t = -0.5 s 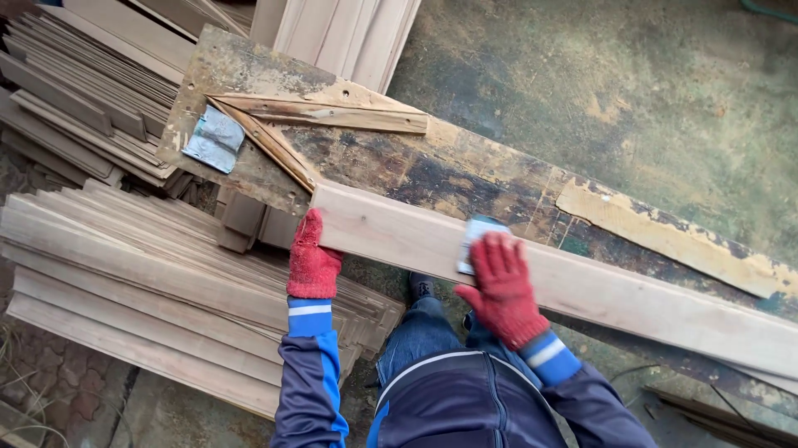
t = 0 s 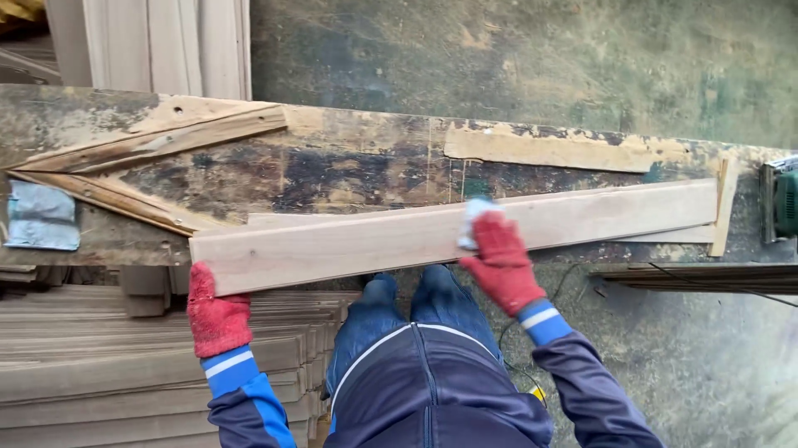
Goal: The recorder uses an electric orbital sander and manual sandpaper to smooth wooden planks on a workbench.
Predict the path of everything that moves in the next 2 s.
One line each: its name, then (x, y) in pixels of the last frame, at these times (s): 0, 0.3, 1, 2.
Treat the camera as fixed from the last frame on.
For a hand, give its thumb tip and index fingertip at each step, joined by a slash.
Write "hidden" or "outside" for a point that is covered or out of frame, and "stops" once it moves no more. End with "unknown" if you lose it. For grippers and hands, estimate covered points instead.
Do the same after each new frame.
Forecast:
long pale wooden plank: (451, 233) (469, 218) (467, 214) (481, 229)
light blue sandpaper piece: (476, 221) (371, 230) (465, 191) (220, 252)
left hand: (195, 264)/(200, 259) (229, 247)/(236, 260) (239, 242)/(238, 264) (218, 254)/(230, 258)
right hand: (457, 261)/(475, 218) (373, 286)/(376, 226) (443, 234)/(462, 188) (224, 321)/(213, 264)

